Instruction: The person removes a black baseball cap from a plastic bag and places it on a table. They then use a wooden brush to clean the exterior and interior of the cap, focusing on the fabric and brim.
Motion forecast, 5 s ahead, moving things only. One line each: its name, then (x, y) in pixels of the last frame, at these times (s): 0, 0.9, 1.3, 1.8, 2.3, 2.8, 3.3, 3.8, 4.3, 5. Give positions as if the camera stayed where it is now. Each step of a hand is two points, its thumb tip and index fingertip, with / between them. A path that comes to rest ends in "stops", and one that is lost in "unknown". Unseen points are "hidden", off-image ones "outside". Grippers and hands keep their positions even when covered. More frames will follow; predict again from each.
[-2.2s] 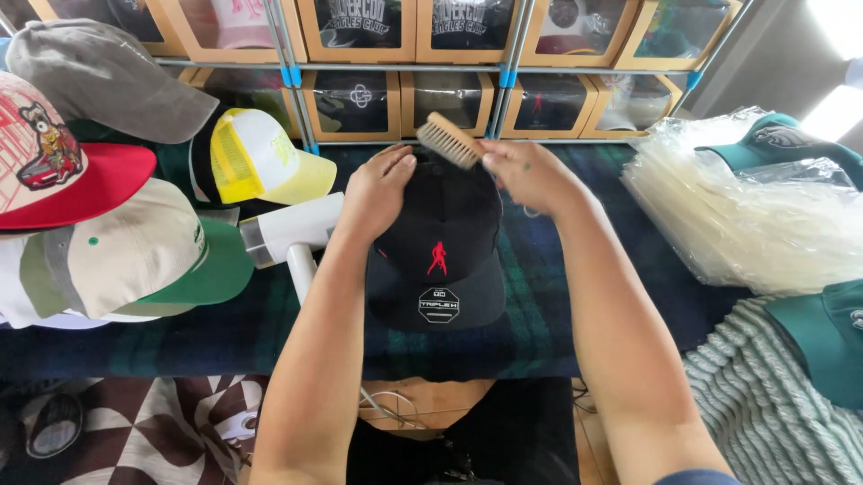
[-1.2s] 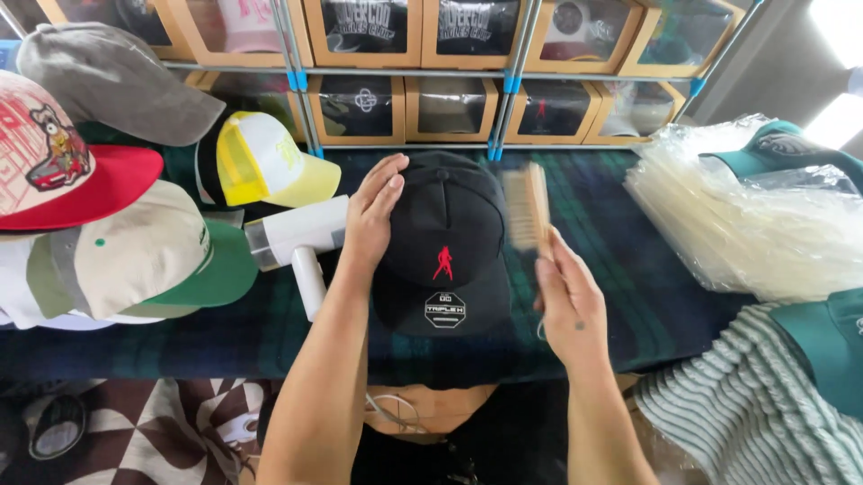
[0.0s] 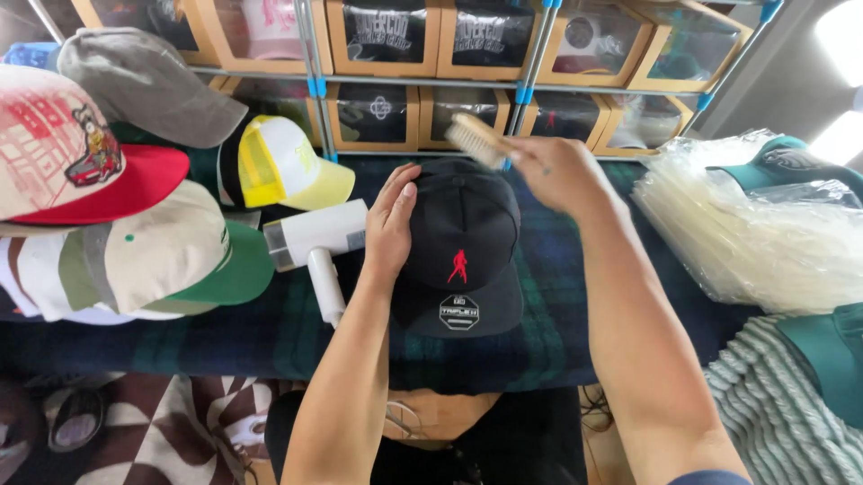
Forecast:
wooden brush: (477, 139) (535, 203) (455, 286) (486, 294) (529, 247) (530, 235) (527, 213) (524, 208) (494, 234) (479, 226)
left hand: (412, 185)/(419, 170) (413, 188)/(411, 168) (400, 232)/(394, 202) (418, 183)/(431, 171) stops
right hand: (518, 155)/(504, 142) (554, 244)/(554, 224) (505, 312)/(500, 311) (537, 311)/(528, 299) (547, 283)/(555, 265) (543, 253)/(539, 243) (549, 267)/(548, 240) (571, 242)/(556, 222) (536, 275)/(532, 275) (523, 265)/(513, 245)

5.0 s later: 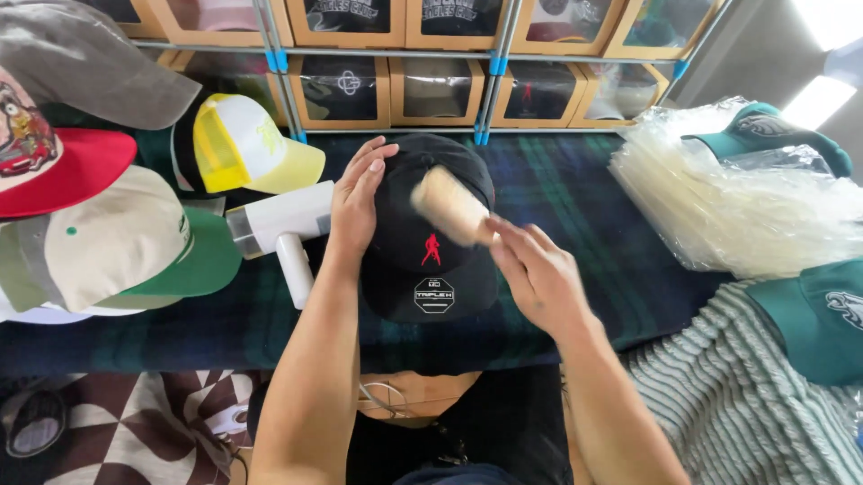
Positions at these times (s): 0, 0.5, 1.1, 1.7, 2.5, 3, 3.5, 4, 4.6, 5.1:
wooden brush: (450, 206) (437, 157) (459, 111) (455, 130) (491, 169) (510, 223) (521, 197) (505, 181) (482, 130) (458, 132)
right hand: (498, 245)/(486, 225) (482, 189)/(471, 169) (493, 119)/(487, 114) (483, 135)/(487, 158) (524, 209)/(519, 187) (524, 257)/(522, 242) (540, 247)/(540, 222) (520, 196)/(520, 195) (515, 172)/(506, 157) (490, 144)/(486, 141)

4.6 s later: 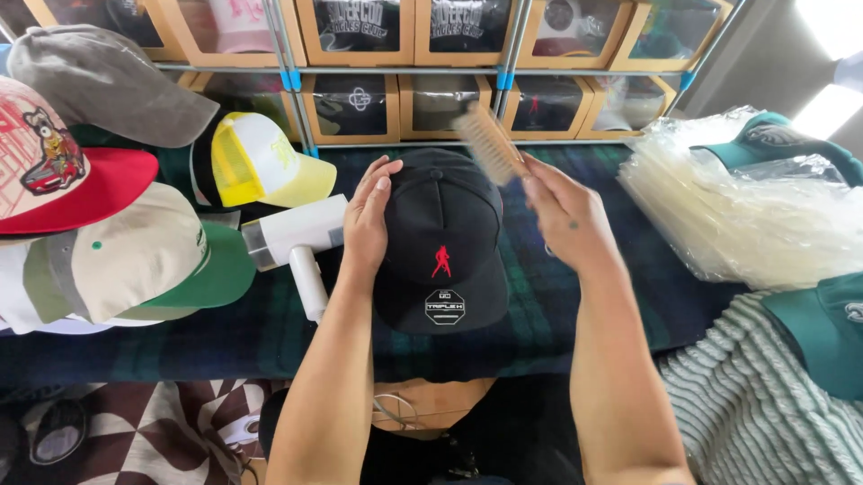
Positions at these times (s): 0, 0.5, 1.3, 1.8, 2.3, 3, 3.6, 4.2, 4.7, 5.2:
wooden brush: (491, 144) (467, 145) (466, 155) (517, 221) (511, 201) (527, 211) (451, 171) (446, 165) (498, 187) (472, 296)
left hand: (386, 180)/(399, 166) (390, 181)/(405, 166) (387, 179)/(401, 164) (385, 177)/(399, 164) (382, 180)/(395, 165) (377, 180)/(391, 164) (374, 182)/(389, 167) (430, 298)/(383, 253) (404, 313)/(373, 291) (405, 313)/(405, 308)
right hand: (524, 185)/(515, 170) (499, 157)/(494, 154) (511, 175)/(495, 158) (530, 253)/(528, 234) (534, 254)/(538, 224) (541, 254)/(540, 235) (490, 203)/(483, 180) (492, 186)/(480, 173) (528, 234)/(526, 217) (517, 316)/(516, 298)

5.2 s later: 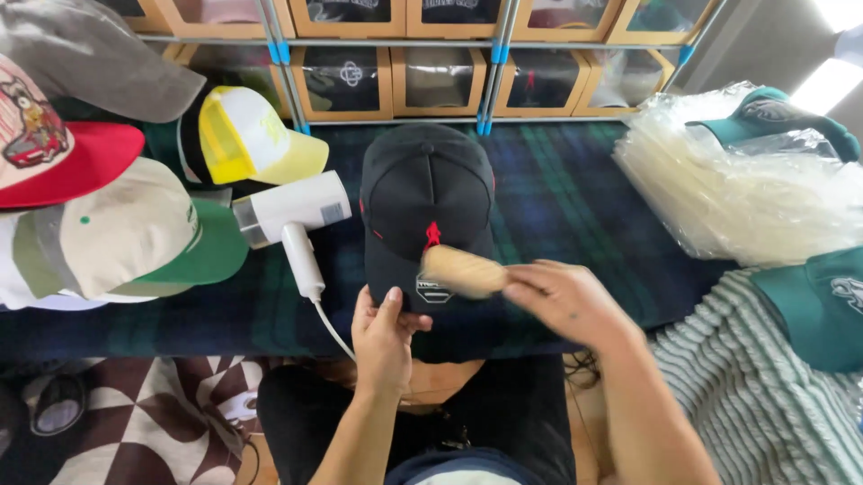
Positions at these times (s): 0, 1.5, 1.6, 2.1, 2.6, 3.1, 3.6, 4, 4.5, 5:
wooden brush: (464, 271) (418, 92) (461, 116) (385, 87) (355, 152) (352, 167) (439, 112) (377, 130) (425, 114) (444, 157)
left hand: (398, 288)/(397, 283) (393, 106)/(398, 103) (433, 112)/(438, 108) (358, 109)/(360, 109) (353, 186)/(347, 173) (335, 206)/(325, 178) (409, 106)/(410, 118) (350, 136)/(347, 150) (385, 137)/(394, 135) (420, 215)/(421, 170)
right hand: (509, 290)/(508, 273) (474, 158)/(470, 156) (473, 159)/(467, 157) (452, 135)/(445, 130) (449, 135)/(443, 127) (455, 134)/(459, 131) (469, 132)/(468, 126) (467, 135)/(464, 130) (468, 131)/(457, 122) (471, 131)/(455, 129)

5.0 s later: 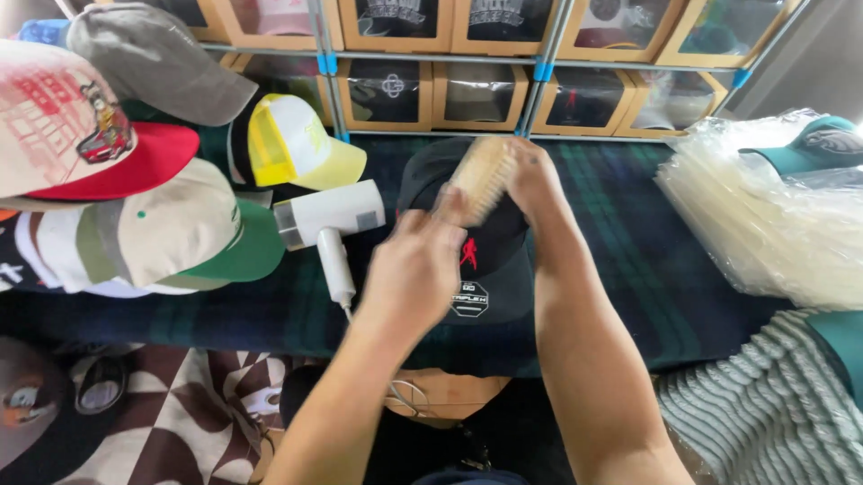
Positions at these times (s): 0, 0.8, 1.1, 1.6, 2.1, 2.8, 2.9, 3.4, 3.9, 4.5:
wooden brush: (481, 179) (383, 212) (381, 203) (406, 169) (442, 144) (379, 204) (384, 198) (461, 127) (425, 149) (380, 178)
left hand: (453, 236)/(457, 192) (379, 254)/(367, 226) (374, 245)/(365, 218) (394, 209)/(388, 189) (408, 165)/(414, 163) (363, 246)/(365, 249) (375, 232)/(376, 241) (428, 132)/(437, 139) (396, 184)/(385, 191) (353, 212)/(358, 198)

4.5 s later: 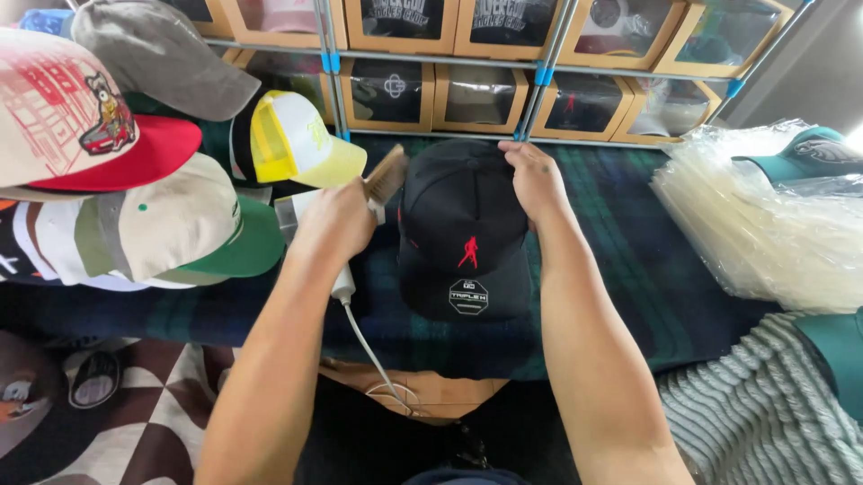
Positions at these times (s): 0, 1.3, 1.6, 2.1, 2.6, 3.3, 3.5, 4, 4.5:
wooden brush: (386, 175) (390, 250) (432, 200) (475, 200) (388, 203) (395, 181) (381, 165) (459, 131) (477, 108)
left hand: (359, 208)/(363, 194) (351, 256)/(347, 243) (394, 248)/(394, 224) (445, 251)/(434, 207) (385, 248)/(385, 234) (377, 209)/(373, 216) (366, 200)/(367, 205) (425, 142)/(430, 154) (440, 110)/(442, 128)

